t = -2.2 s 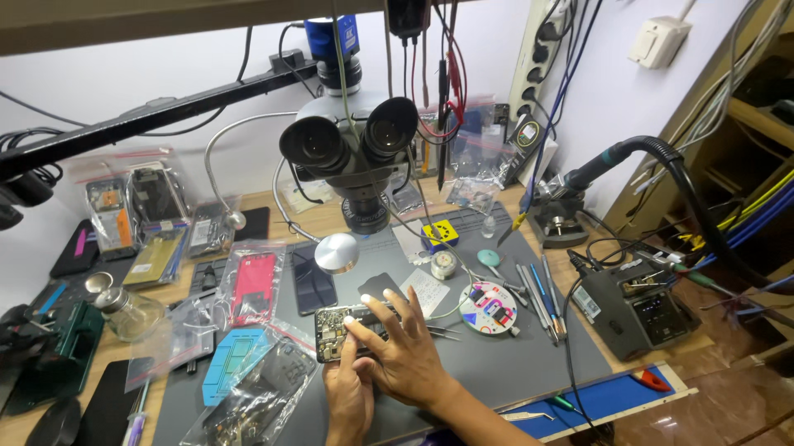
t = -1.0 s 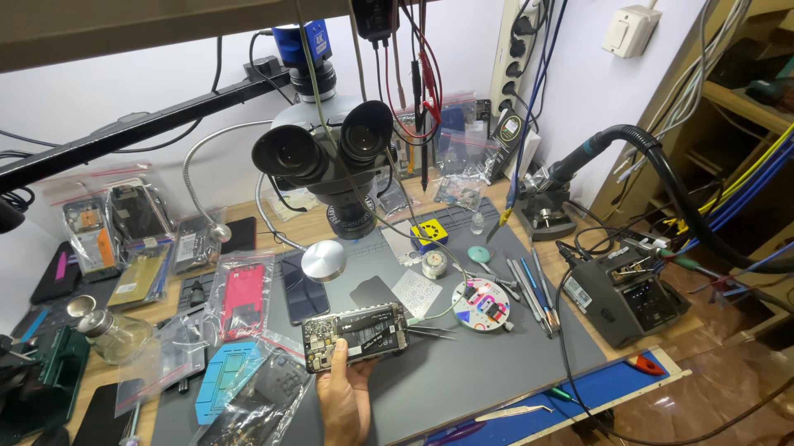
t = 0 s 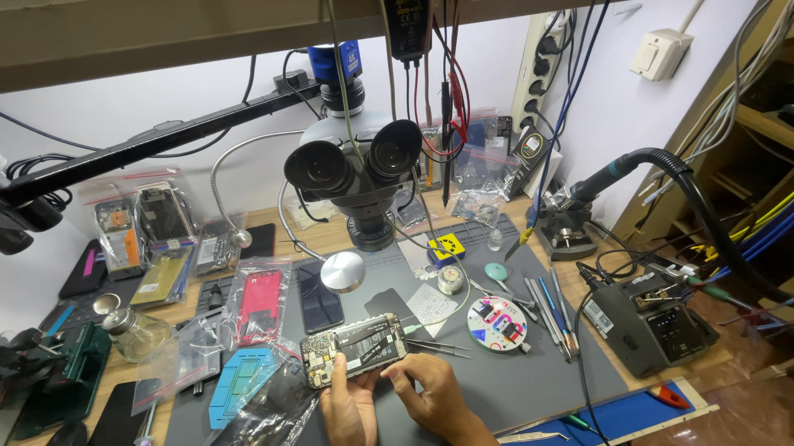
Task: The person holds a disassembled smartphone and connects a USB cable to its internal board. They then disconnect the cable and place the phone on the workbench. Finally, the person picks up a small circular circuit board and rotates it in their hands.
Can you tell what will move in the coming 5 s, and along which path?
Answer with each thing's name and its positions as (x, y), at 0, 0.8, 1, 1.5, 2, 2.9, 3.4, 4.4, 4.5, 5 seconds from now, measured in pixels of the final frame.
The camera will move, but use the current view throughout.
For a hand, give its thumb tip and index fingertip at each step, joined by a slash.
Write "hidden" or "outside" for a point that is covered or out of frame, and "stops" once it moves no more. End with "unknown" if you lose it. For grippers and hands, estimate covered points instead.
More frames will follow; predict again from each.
left hand: (340, 363)/(343, 347) (339, 364)/(349, 349) (341, 365)/(345, 354) (349, 374)/(362, 352) (344, 372)/(352, 362) (346, 364)/(356, 351) (353, 362)/(359, 349) (335, 369)/(344, 355) stops
right hand: (394, 378)/(387, 384) (392, 378)/(385, 385) (385, 383)/(380, 372) (398, 373)/(372, 346) (397, 371)/(373, 350) (407, 379)/(374, 344) (400, 380)/(374, 343) (395, 390)/(383, 342) stops

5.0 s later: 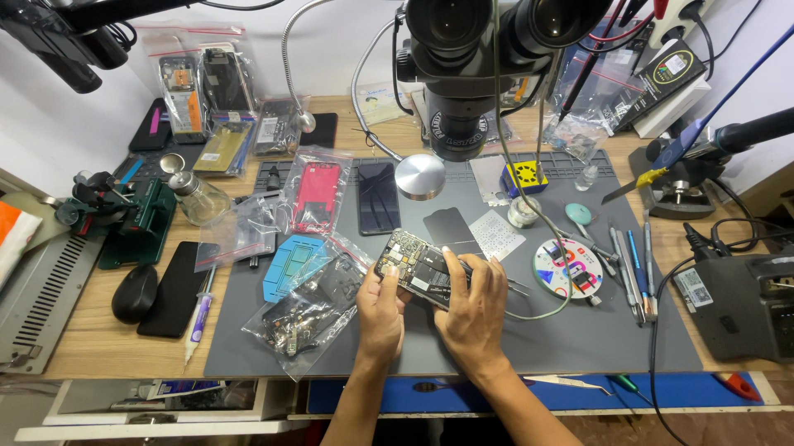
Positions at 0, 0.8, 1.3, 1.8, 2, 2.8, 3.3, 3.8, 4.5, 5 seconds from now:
disassembled smartphone: (422, 269) (443, 255) (449, 245) (456, 247) (459, 248) (459, 248) (456, 250) (458, 251) (453, 256) (452, 256)
left hand: (394, 273)/(404, 260) (407, 285)/(414, 271) (409, 285)/(418, 264) (414, 288)/(425, 266) (415, 288)/(427, 266) (415, 290)/(427, 266) (441, 298)/(436, 259) (440, 297)/(436, 258) (436, 303)/(434, 261) (426, 294)/(396, 258)
right hand: (450, 304)/(450, 258) (467, 274)/(462, 235) (471, 271)/(469, 223) (474, 266)/(477, 227) (476, 267)/(479, 227) (476, 265)/(478, 227) (478, 273)/(477, 228) (468, 277)/(480, 227) (468, 285)/(475, 233) (463, 272)/(475, 233)

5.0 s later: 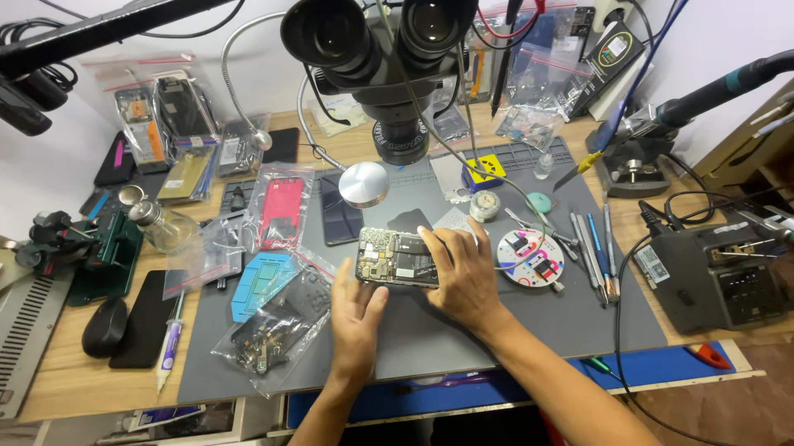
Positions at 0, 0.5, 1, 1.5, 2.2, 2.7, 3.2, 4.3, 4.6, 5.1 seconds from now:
disassembled smartphone: (407, 259) (394, 267) (380, 263) (376, 262) (377, 261) (377, 261) (377, 260) (376, 260) (368, 258) (364, 260)
pale green USB cable: (536, 211) (536, 211) (536, 211) (536, 211) (536, 211) (536, 211) (536, 211) (536, 211) (536, 211) (509, 198)
left hand: (385, 300)/(354, 267) (396, 285)/(406, 271) (376, 281)/(387, 275) (373, 282)/(375, 265) (379, 283)/(375, 266) (383, 282)/(375, 263) (382, 282)/(374, 263) (377, 282)/(372, 264) (371, 278)/(367, 259) (367, 279)/(374, 266)
right hand: (420, 274)/(425, 235) (410, 284)/(413, 247) (423, 281)/(415, 242) (424, 278)/(419, 242) (428, 279)/(417, 241) (426, 280)/(415, 242) (425, 279)/(416, 242) (421, 279)/(416, 242) (423, 274)/(418, 241) (433, 269)/(408, 254)

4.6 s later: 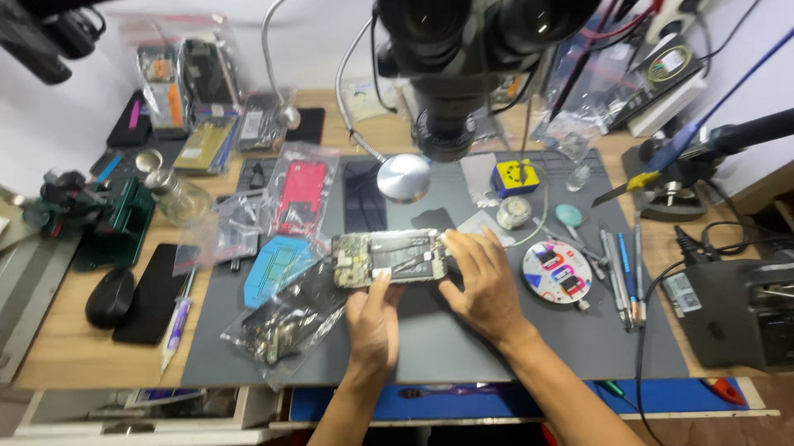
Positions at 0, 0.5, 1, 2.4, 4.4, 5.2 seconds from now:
left hand: (390, 280)/(387, 258) (386, 280)/(394, 267) (396, 277)/(401, 267) (397, 277)/(394, 264) (336, 278)/(372, 267) (333, 286)/(364, 268)
right hand: (444, 280)/(444, 246) (455, 276)/(433, 258) (457, 270)/(438, 257) (442, 273)/(434, 261) stops

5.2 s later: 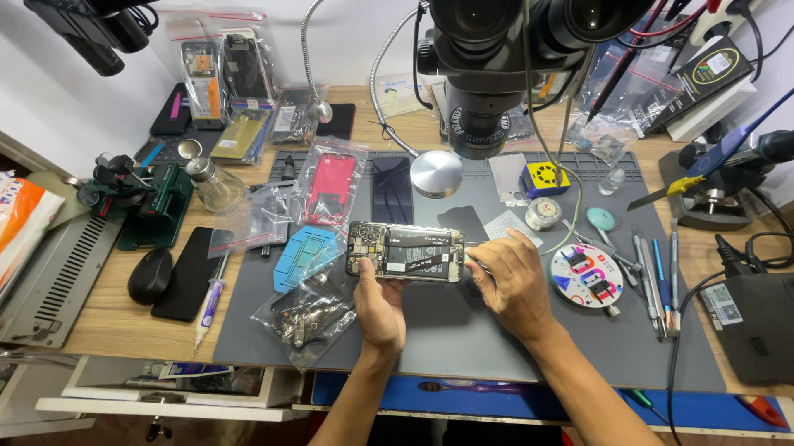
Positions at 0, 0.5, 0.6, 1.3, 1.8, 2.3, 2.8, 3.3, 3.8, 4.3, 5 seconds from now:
disassembled smartphone: (406, 253) (410, 263) (417, 267) (418, 260) (422, 260) stops
pale green USB cable: (579, 191) (631, 199) (606, 207) (578, 187) stops
left hand: (360, 273)/(392, 258) (362, 275)/(384, 262) (367, 276)/(390, 266) (433, 286)/(440, 282) (438, 297)/(444, 283) (436, 298)/(443, 284) (440, 292)/(445, 277) (445, 292)/(445, 272) (445, 295)/(445, 281) (446, 294)/(447, 282) (441, 287)/(441, 282)
right hand: (466, 268)/(469, 255) (517, 249)/(520, 241) (512, 252)/(513, 240) (418, 266)/(417, 263) (424, 277)/(421, 271) (428, 278)/(427, 274) (429, 267)/(423, 265) (433, 259)/(429, 259) (434, 262)/(434, 261) (435, 261)/(435, 260) (425, 259)/(426, 257)

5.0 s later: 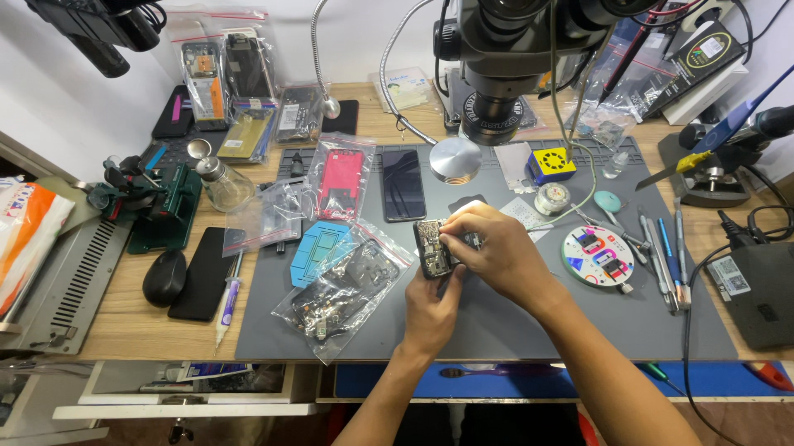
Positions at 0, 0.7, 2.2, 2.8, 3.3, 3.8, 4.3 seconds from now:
disassembled smartphone: (447, 245) (434, 271) (414, 260) (414, 260) (418, 262) (425, 276) (416, 270)
left hand: (463, 272)/(462, 267) (449, 298)/(446, 276) (436, 290)/(437, 280) (435, 294)/(438, 297) (431, 289)/(440, 297) (437, 304)/(433, 282) (447, 298)/(441, 271)
right hand: (446, 246)/(446, 243) (439, 271)/(441, 267) (417, 287)/(425, 289) (417, 287)/(424, 291) (433, 278)/(429, 272) (438, 255)/(433, 245) (410, 260)/(411, 237)

